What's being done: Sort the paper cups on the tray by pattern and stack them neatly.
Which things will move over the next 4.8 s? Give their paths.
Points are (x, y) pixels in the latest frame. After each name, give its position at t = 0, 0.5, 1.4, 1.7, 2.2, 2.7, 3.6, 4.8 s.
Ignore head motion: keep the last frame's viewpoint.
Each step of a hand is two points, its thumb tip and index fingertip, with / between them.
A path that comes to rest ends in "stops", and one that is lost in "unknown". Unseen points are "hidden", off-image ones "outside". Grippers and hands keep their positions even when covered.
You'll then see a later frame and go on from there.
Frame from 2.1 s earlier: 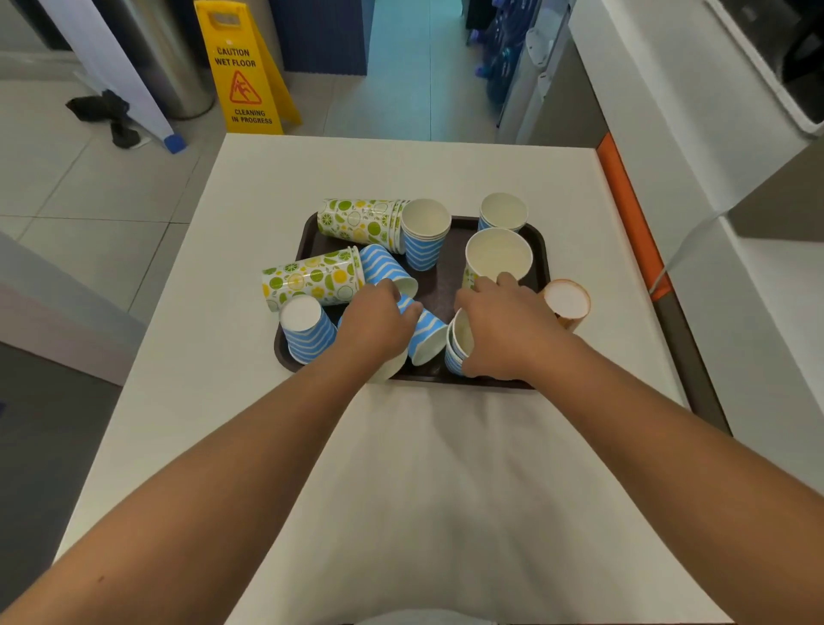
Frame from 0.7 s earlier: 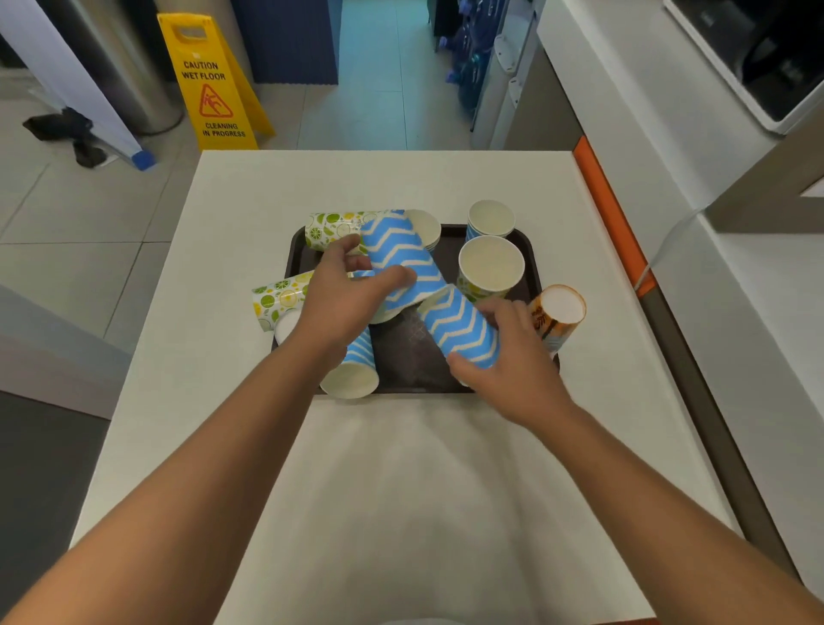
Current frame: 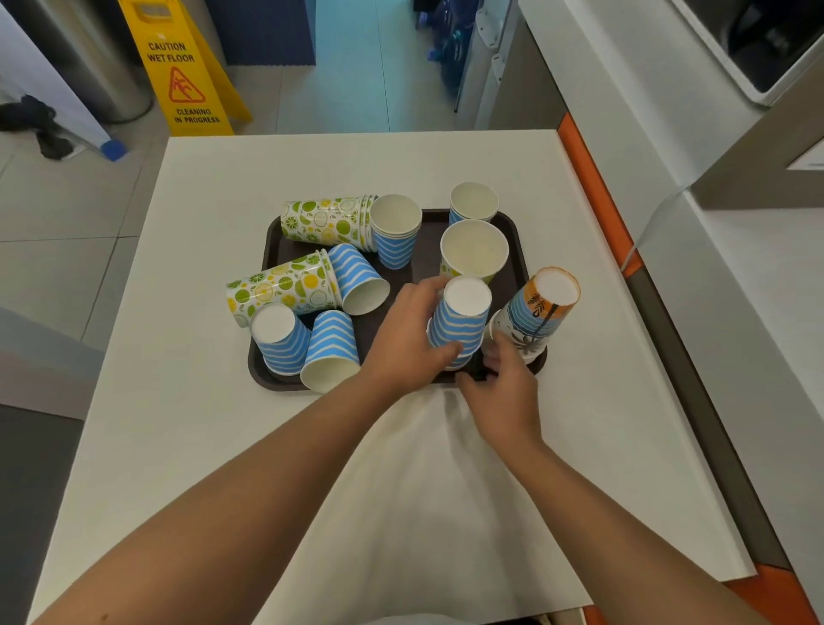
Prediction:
blue zigzag cup stack: (456, 338) (450, 339) (441, 340) (441, 340) (442, 350) (447, 340) (424, 337) (424, 337)
blue zigzag paper cup: (358, 278) (358, 278) (351, 253) (426, 244) (459, 322) hidden hidden hidden
blue zigzag paper cup: (331, 350) (343, 355) (360, 354) (356, 296) (439, 257) (451, 324) hidden hidden
blue zigzag paper cup: (281, 339) (281, 339) (281, 339) (281, 339) (281, 339) (281, 339) (285, 333) (315, 275)
blue zigzag paper cup: (395, 231) (395, 231) (395, 231) (395, 231) (395, 231) (395, 231) (394, 225) (475, 249)
left hand: (459, 349)/(451, 285) (364, 313)/(341, 295) (379, 333)/(331, 323) (363, 281)/(321, 274) (452, 287)/(414, 222) (448, 354)/(436, 292) (317, 341)/(270, 316) (346, 287)/(309, 253)
right hand: (456, 373)/(483, 326) (389, 314)/(405, 279) (354, 261)/(386, 241) (432, 275)/(467, 229) (444, 342)/(478, 301) (463, 366)/(493, 319) (374, 258)/(421, 254) (463, 277)/(506, 237)

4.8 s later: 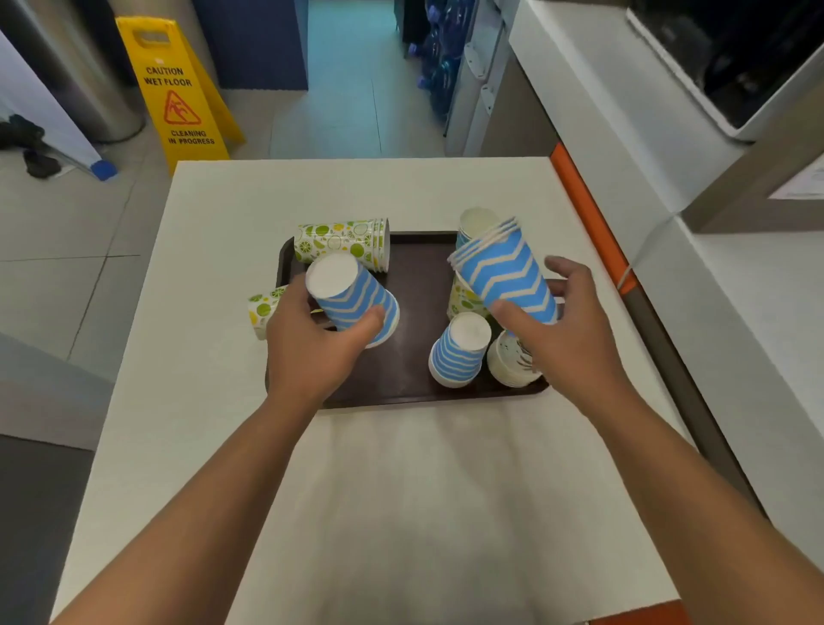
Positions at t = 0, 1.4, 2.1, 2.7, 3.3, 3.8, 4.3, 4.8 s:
blue zigzag cup stack: (460, 350) (481, 346) (491, 333) (493, 351) (466, 354) stops
blue zigzag paper cup: (352, 298) (471, 336) hidden hidden hidden hidden hidden hidden
blue zigzag paper cup: (476, 225) (476, 225) (496, 221) (534, 287) (476, 340) hidden hidden hidden
citrus pattern cup stack: (268, 311) (268, 311) (268, 311) (268, 311) (330, 362) (352, 345) (382, 346) (381, 356)
citrus pattern paper cup: (465, 299) (465, 299) (465, 299) (465, 299) (465, 299) (465, 299) (481, 272) (474, 213)
left hand: (379, 309)/(343, 276) (495, 361)/(474, 308) (495, 359)/(470, 312) (365, 325)/(361, 292) (307, 398)/(308, 337) (350, 364)/(335, 300) (414, 354)/(388, 298) (328, 262)/(329, 208)
right hand: (495, 300)/(533, 262) (529, 253)/(526, 216) (489, 249)/(505, 226) (529, 303)/(512, 238) (464, 369)/(464, 295) (542, 278)/(524, 262) (495, 320)/(477, 288) (489, 260)/(486, 229)

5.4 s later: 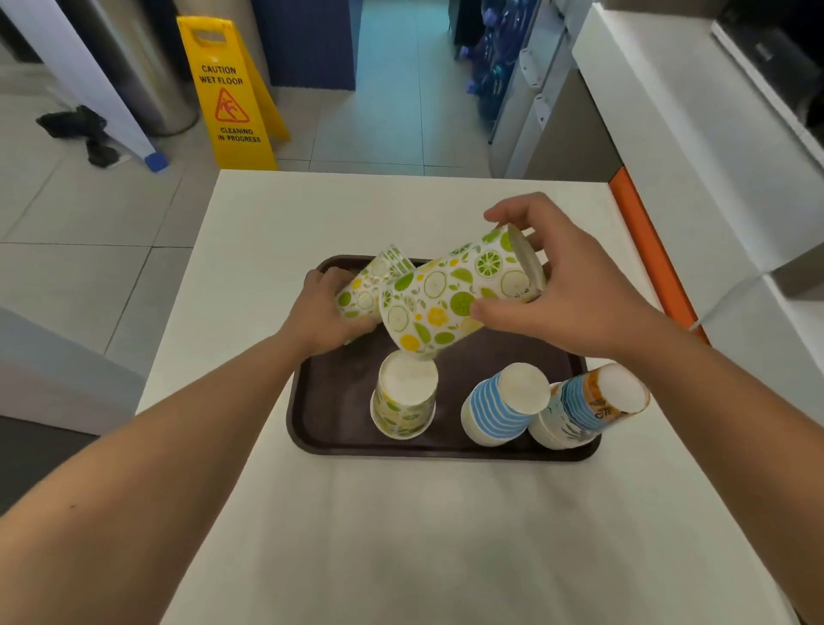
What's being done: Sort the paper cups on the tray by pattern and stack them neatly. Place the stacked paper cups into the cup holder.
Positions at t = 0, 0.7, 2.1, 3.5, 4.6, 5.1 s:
blue zigzag cup stack: (503, 405) (503, 405) (502, 402) (497, 388) outside outside
citrus pattern cup stack: (373, 285) (279, 301) (420, 371) (430, 360) (706, 200) outside
citrus pattern paper cup: (461, 291) (403, 393) hidden hidden hidden hidden
left hand: (377, 324)/(354, 279) (259, 358)/(234, 292) (437, 408)/(426, 318) (451, 407)/(419, 348) (794, 309)/(739, 206) outside
right hand: (474, 304)/(486, 218) (404, 386)/(387, 274) (503, 422)/(539, 357) (467, 409)/(507, 376) outside outside

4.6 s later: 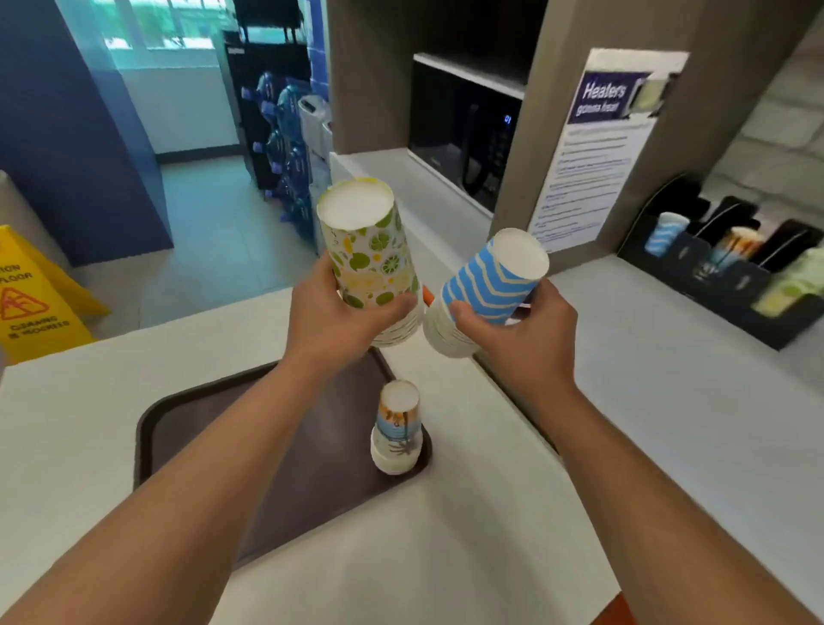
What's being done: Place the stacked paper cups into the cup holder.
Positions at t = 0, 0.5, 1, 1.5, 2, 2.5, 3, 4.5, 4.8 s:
blue zigzag cup stack: (487, 292) (762, 207) (754, 165) (702, 194) (693, 210) (697, 209) stops
citrus pattern cup stack: (369, 259) (631, 197) (661, 199) (649, 204) (657, 204) (756, 188) outside outside outside
left hand: (413, 300)/(372, 259) (668, 227)/(627, 192) (694, 221)/(656, 196) (678, 227)/(648, 202) (685, 228)/(655, 203) (791, 218)/(758, 185) outside outside/(807, 249) (701, 252)/(671, 237)
right hand: (456, 306)/(490, 276) (733, 208)/(769, 196) (734, 162)/(758, 158) (681, 203)/(724, 167) (687, 201)/(732, 164) (816, 273)/outside (792, 325)/outside (799, 322)/outside (708, 303)/(792, 290)

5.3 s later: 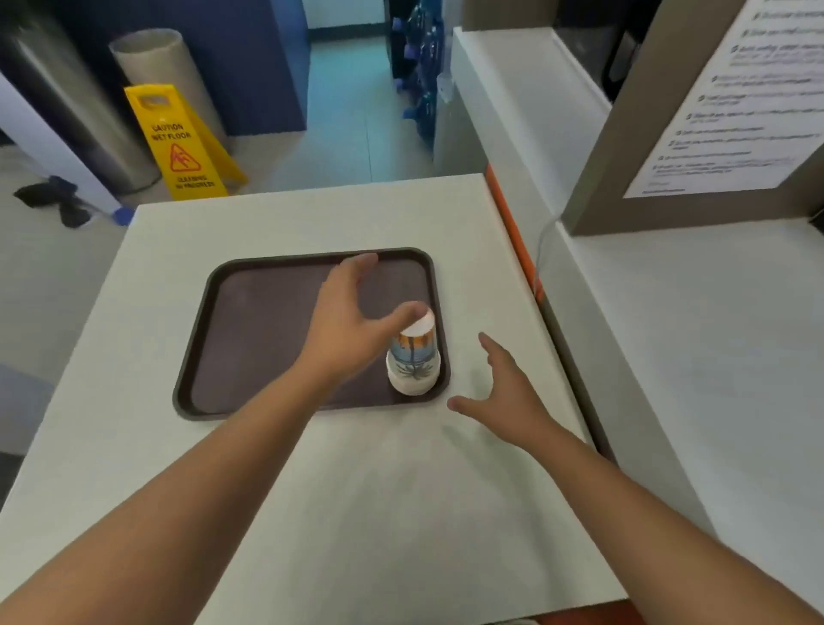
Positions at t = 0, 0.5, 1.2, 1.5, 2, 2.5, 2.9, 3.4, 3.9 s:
orange palm-print cup stack: (413, 350) (417, 346) (420, 351) (420, 351) (407, 311) (685, 205) outside outside outside
left hand: (424, 308)/(378, 258) (437, 362)/(410, 317) (427, 371)/(410, 323) (429, 368)/(411, 329) (417, 324)/(398, 295) (759, 225)/(734, 177) outside outside outside
right hand: (444, 401)/(480, 333) (416, 407)/(426, 360) (416, 411)/(422, 357) (415, 411)/(423, 357) (415, 409)/(429, 359) outside outside outside outside

